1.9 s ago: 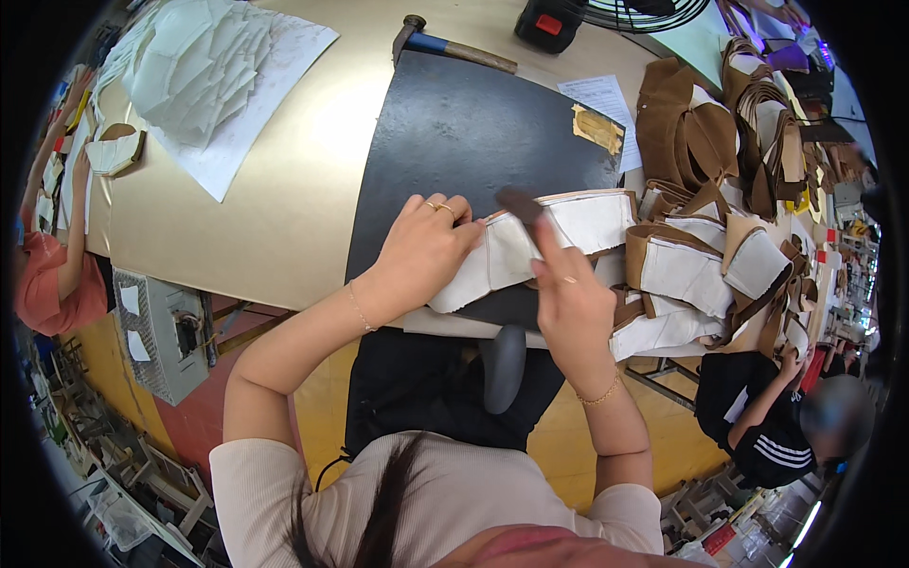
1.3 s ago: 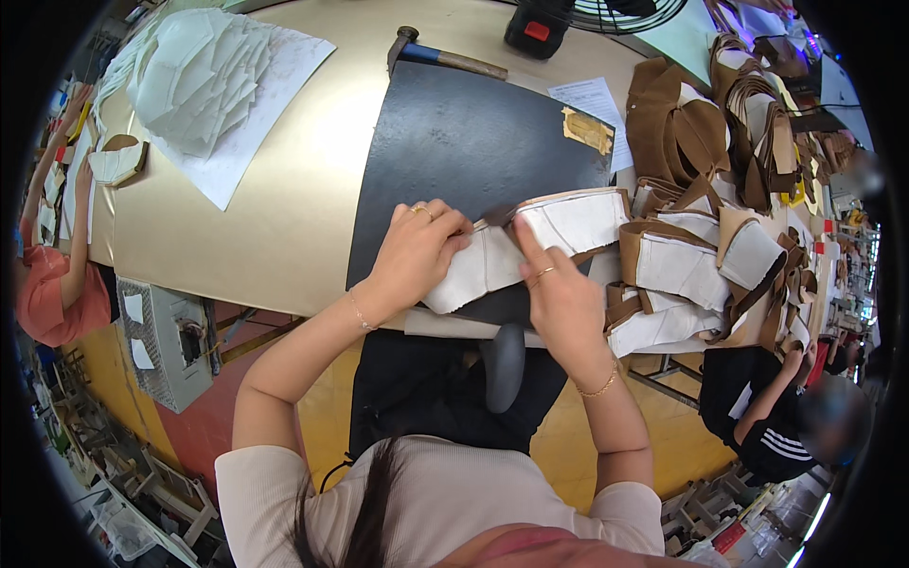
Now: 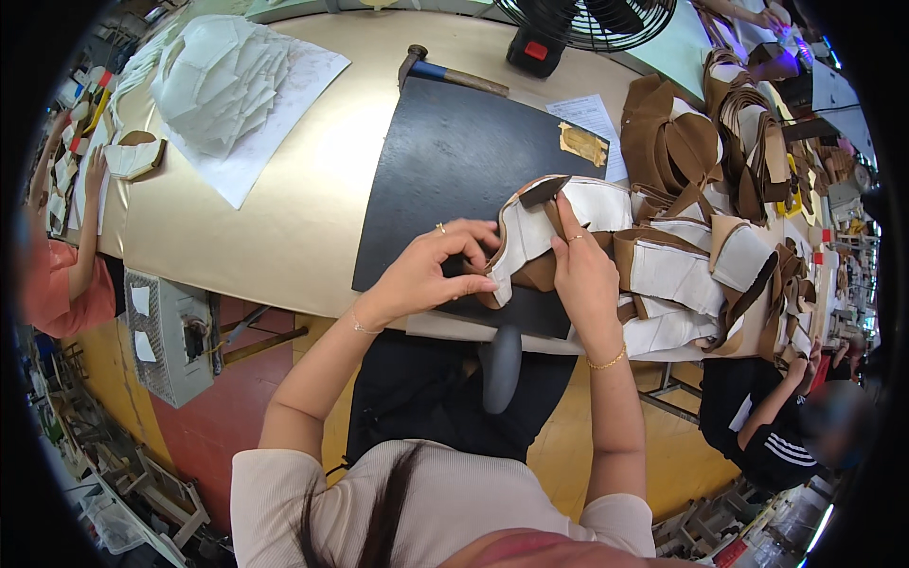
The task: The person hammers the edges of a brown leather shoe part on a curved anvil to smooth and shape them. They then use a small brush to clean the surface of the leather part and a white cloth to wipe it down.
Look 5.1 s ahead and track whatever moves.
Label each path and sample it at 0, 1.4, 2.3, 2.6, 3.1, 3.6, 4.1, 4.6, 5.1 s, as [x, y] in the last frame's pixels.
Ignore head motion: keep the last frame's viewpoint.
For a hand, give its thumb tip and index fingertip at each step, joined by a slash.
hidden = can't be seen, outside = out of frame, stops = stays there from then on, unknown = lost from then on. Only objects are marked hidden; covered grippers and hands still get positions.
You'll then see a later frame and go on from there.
wooden-handled hammer: [554, 216] [544, 213] [509, 224] [499, 226] [505, 227] [490, 243] [494, 242] [465, 259] [511, 242]
brown leather shoe upper with white lining: [528, 230] [517, 224] [508, 244] [526, 223] [533, 221] [520, 229] [517, 227] [508, 235] [487, 255]
left hand: [486, 282]/[473, 267] [484, 230]/[484, 218] [470, 240]/[469, 230] [462, 245]/[461, 235] [455, 253]/[457, 238] [447, 261]/[448, 246] [435, 272]/[437, 258] [435, 278]/[432, 269] [388, 273]/[379, 269]
right hand: [557, 240]/[561, 196] [535, 240]/[536, 189] [522, 254]/[514, 205] [512, 257]/[503, 212] [505, 259]/[501, 213] [499, 269]/[485, 227] [496, 274]/[484, 230] [488, 286]/[465, 246] [508, 268]/[503, 226]

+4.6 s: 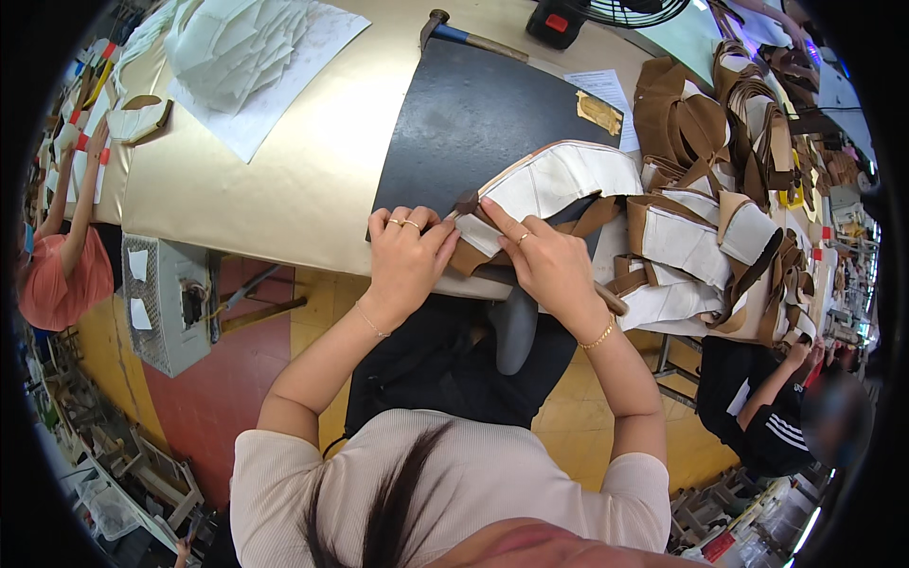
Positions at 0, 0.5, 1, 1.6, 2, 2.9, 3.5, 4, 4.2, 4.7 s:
wooden-handled hammer: [483, 219] [527, 202] [471, 129] [475, 108] [491, 110] stops
brown leather shoe upper with white lining: [533, 192] [511, 210] [511, 210] [511, 210] [511, 210] [511, 210] [524, 175] [472, 128] [487, 187] [477, 182]
small white fabric piece: [138, 264] [138, 264] [138, 264] [145, 251] [143, 258] [559, 230] [689, 266] [635, 253] [588, 254] [540, 264]
left hand: [453, 235]/[450, 226] [405, 228]/[396, 224] [148, 258]/[129, 262] [143, 262]/[129, 261] [144, 255]/[139, 256] [496, 231]/[539, 183] [534, 172]/[550, 185] [464, 110]/[458, 85] [496, 209]/[488, 196] [489, 248]/[496, 217]
right hand: [508, 245]/[489, 201] [530, 226]/[528, 182] [475, 145]/[474, 118] [469, 139]/[465, 122] [464, 160]/[457, 144] [567, 201]/[565, 201] [696, 257]/[718, 256] [647, 252]/[653, 247] [591, 247]/[600, 244] [551, 253]/[559, 246]

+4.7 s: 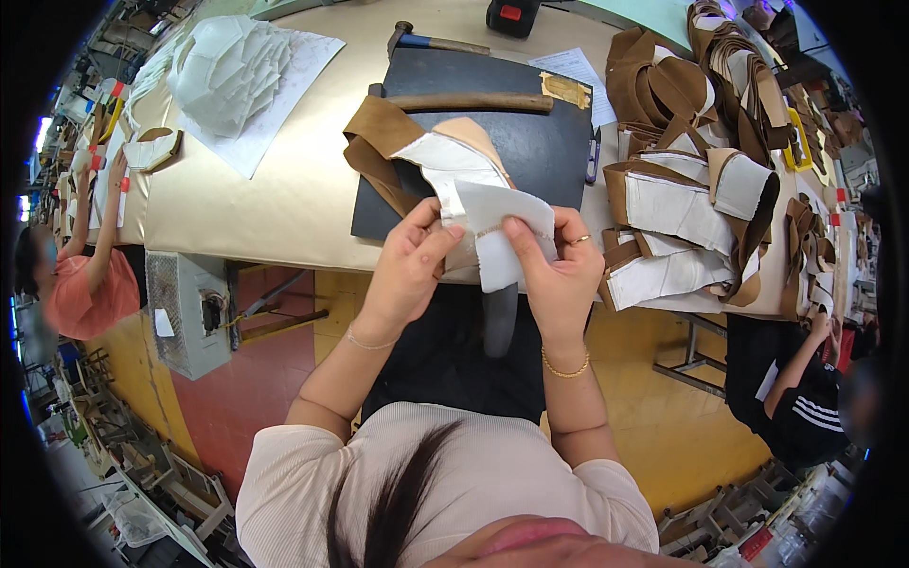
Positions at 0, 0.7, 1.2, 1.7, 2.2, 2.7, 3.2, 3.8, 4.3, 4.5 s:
brown leather shoe upper with white lining: [443, 168] [448, 177] [455, 177] [458, 186] [468, 193] [479, 192] [480, 190] [439, 308] [504, 140] [504, 240]
small white fabric piece: [498, 231] [487, 238] [463, 235] [448, 253] [464, 256] [469, 249] [479, 251] [450, 270] [493, 163] hidden
left hand: [452, 224]/[462, 197] [453, 232]/[474, 215] [452, 225]/[458, 217] [439, 252]/[450, 222] [468, 259]/[467, 236] [494, 246]/[485, 221] [496, 244]/[492, 230] [446, 278]/[455, 230] [423, 157]/[439, 137] [442, 265]/[458, 244]
right hand: [507, 219]/[519, 214] [499, 237]/[514, 234] [505, 246]/[518, 224] [497, 228]/[494, 242] [508, 251]/[507, 249] [522, 246]/[512, 244] [496, 255]/[518, 251] [445, 193]/[442, 188] [569, 168]/[574, 155] [576, 277]/[556, 248]

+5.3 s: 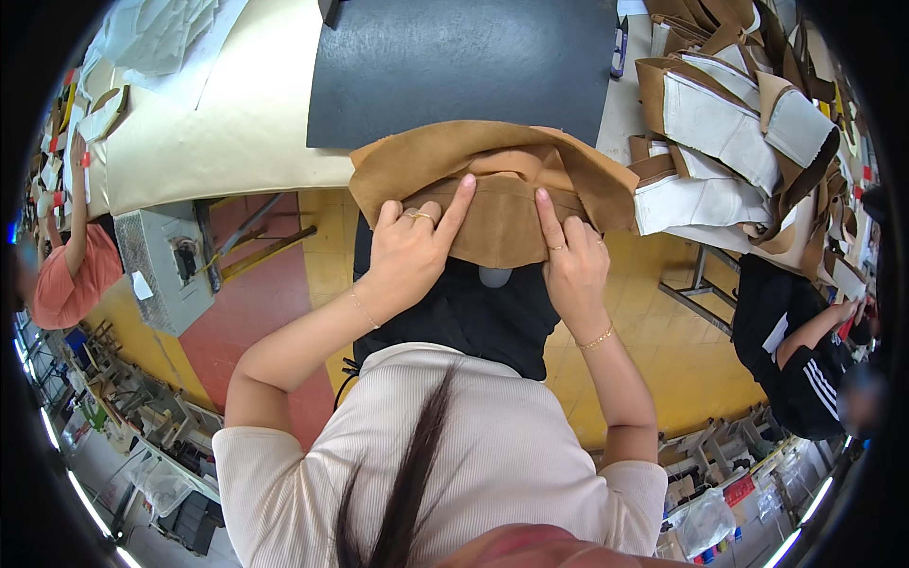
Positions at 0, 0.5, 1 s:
left hand: [428, 227]/[468, 177] [455, 230]/[477, 184] [474, 238]/[472, 178]
right hand: [558, 238]/[539, 190] [518, 229]/[522, 188] [505, 228]/[512, 191]

